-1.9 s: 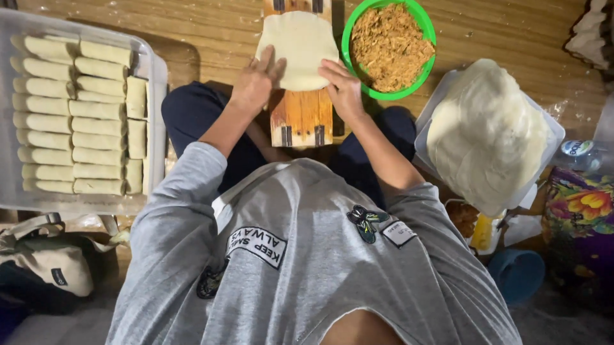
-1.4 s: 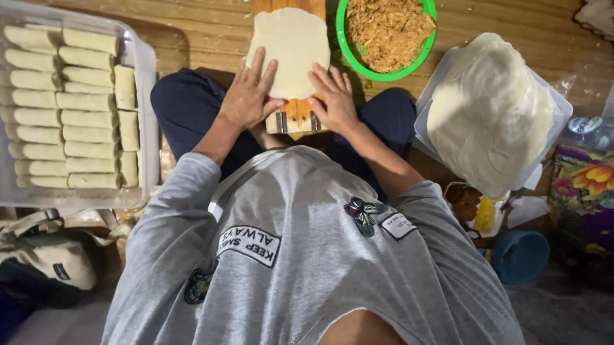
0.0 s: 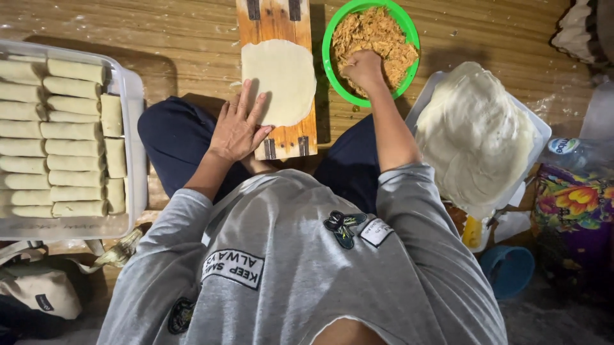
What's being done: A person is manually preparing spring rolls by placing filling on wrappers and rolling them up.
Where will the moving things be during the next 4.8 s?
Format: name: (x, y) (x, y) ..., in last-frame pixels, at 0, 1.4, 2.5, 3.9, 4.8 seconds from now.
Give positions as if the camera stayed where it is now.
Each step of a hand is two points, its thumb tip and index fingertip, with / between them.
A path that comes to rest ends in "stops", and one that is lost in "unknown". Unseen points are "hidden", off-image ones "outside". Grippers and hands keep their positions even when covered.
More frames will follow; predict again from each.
left hand: (272, 127)/(263, 92) (254, 113)/(249, 97) (264, 97)/(257, 79) (279, 102)/(277, 101) (268, 108)/(261, 101)
right hand: (347, 74)/(348, 75) (280, 101)/(276, 82) (377, 89)/(375, 86) (292, 97)/(292, 96) (280, 100)/(273, 96)

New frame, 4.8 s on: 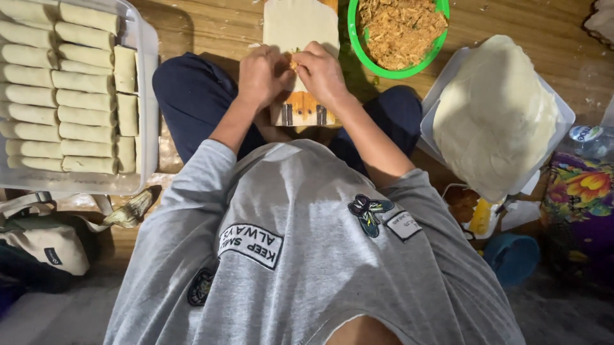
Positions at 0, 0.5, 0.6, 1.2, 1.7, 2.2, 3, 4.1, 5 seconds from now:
portion of shredded orange filling: (293, 63) (294, 59) (293, 58) (301, 62) (300, 64) (301, 73) (296, 67) hidden hidden
left hand: (288, 74)/(281, 66) (292, 68)/(287, 57) (288, 66)/(286, 61) (278, 61)/(282, 57) (287, 80)/(278, 60) (286, 85)/(295, 64) (297, 88)/(297, 87) (284, 58)/(288, 57) (313, 94)/(316, 67)
right hand: (301, 66)/(294, 61) (301, 63)/(300, 62) (301, 62)/(299, 63) (318, 62)/(318, 59) (398, 56)/(406, 37) (304, 84)/(303, 65) (307, 92)/(309, 84) (314, 64)/(315, 56) (328, 94)/(342, 73)

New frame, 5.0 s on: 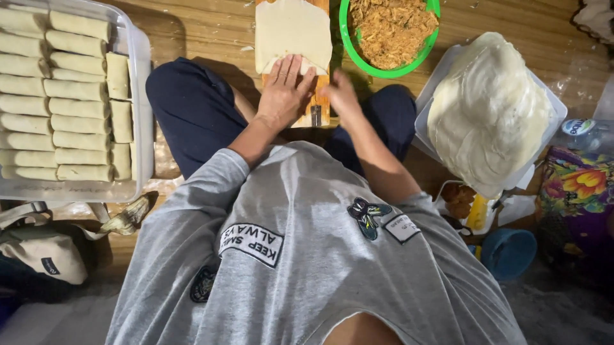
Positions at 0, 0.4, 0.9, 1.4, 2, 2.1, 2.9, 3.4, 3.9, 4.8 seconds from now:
pale wrapper made into a spring roll: (293, 38) (282, 38) (279, 38) (284, 40) (280, 35) (279, 35) (286, 40) (285, 41) (293, 42) (297, 37)
left hand: (309, 93)/(311, 66) (303, 89)/(303, 61) (299, 84)/(297, 60) (292, 81)/(284, 48) (261, 67)/(258, 68) (270, 69)/(263, 69) (282, 76)/(283, 54) (292, 75)/(284, 57) (290, 82)/(284, 59) (288, 50)/(295, 42)
right hand: (324, 94)/(337, 72) (308, 113)/(323, 91) (305, 117)/(322, 86) (326, 90)/(335, 66) (275, 69)/(276, 70) (279, 68)/(276, 72) (286, 37)/(292, 14) (293, 33)/(302, 11) (312, 54)/(309, 51) (312, 53)/(303, 46)

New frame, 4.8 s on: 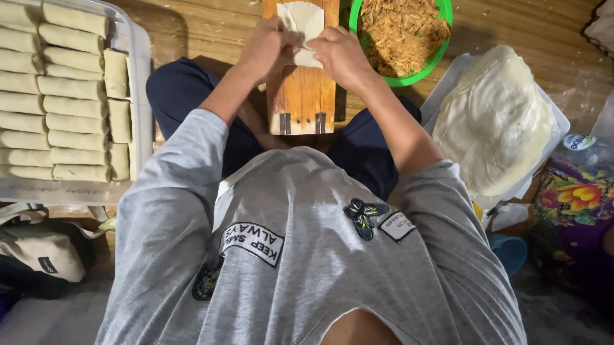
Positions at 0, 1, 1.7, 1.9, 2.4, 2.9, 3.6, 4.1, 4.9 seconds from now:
pale wrapper made into a spring roll: (303, 37) (306, 29) (309, 7) (310, 1) (309, 28) (300, 65) (297, 69) (286, 73) (191, 87)
left hand: (294, 51)/(301, 43) (291, 38)/(299, 27) outside (308, 23)/outside (297, 21)/(295, 6) (296, 70)/(281, 28) (289, 41)/(287, 37) (268, 32)/(272, 33) (180, 86)/(176, 81)
right hand: (318, 55)/(309, 46) (317, 32)/(316, 33) outside (324, 2)/outside (314, 26)/(313, 17) (297, 71)/(316, 28) (299, 72)/(292, 57) (292, 77)/(283, 68) (208, 104)/(199, 73)

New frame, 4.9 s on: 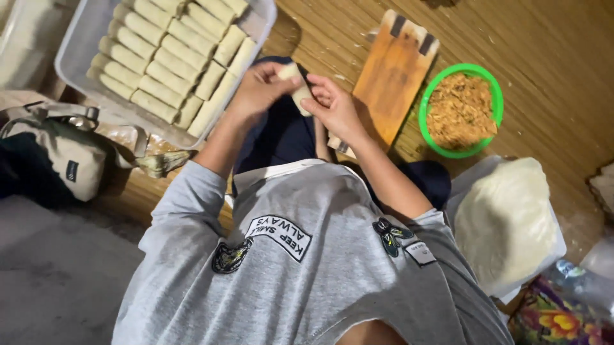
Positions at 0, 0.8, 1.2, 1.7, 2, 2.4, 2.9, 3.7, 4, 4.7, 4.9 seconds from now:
pale wrapper made into a spring roll: (297, 88) (199, 29) hidden hidden hidden hidden hidden hidden hidden hidden hidden
thin pale round wrapper: hidden hidden hidden hidden (553, 220) (553, 220) (551, 211) (553, 199) (561, 213) outside outside
left hand: (294, 83)/(292, 79) (196, 21)/(182, 24) (209, 26)/outside (277, 32)/outside (386, 136)/(411, 118) (384, 161)/(404, 149) (382, 161)/(401, 148) (381, 162)/(397, 151) (380, 163)/(395, 151) (400, 166)/(415, 152) (473, 178)/(494, 164)
right hand: (306, 106)/(309, 80) (346, 123)/(347, 108) (348, 136)/(349, 124) (480, 188)/(481, 186) (525, 198)/(524, 198) (526, 186)/(524, 187) (535, 192)/(535, 187) (553, 192)/(553, 198) (587, 220)/(582, 223) outside outside

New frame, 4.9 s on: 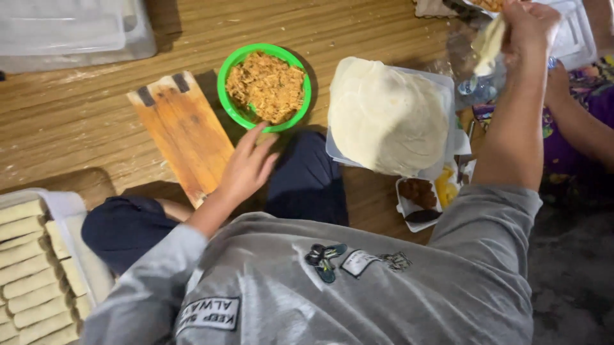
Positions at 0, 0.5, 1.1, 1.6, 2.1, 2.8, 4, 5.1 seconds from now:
thin pale round wrapper: (490, 44) (181, 64) (166, 187) (146, 183) (171, 172) (170, 109) (192, 142) (192, 142)
left hand: (275, 156)/(273, 136) (234, 78)/(193, 53) (151, 136)/(165, 155) (144, 190)/(151, 176) (151, 185)/(147, 173) (149, 142)/(169, 107) (215, 184)/(190, 157) (227, 189)/(213, 169)
right hand: (514, 3)/(514, 12) (232, 36)/(232, 11) (185, 119)/(177, 124) (208, 163)/(199, 144) (221, 157)/(208, 149) (213, 112)/(202, 107) (260, 108)/(250, 99) (268, 85)/(266, 80)

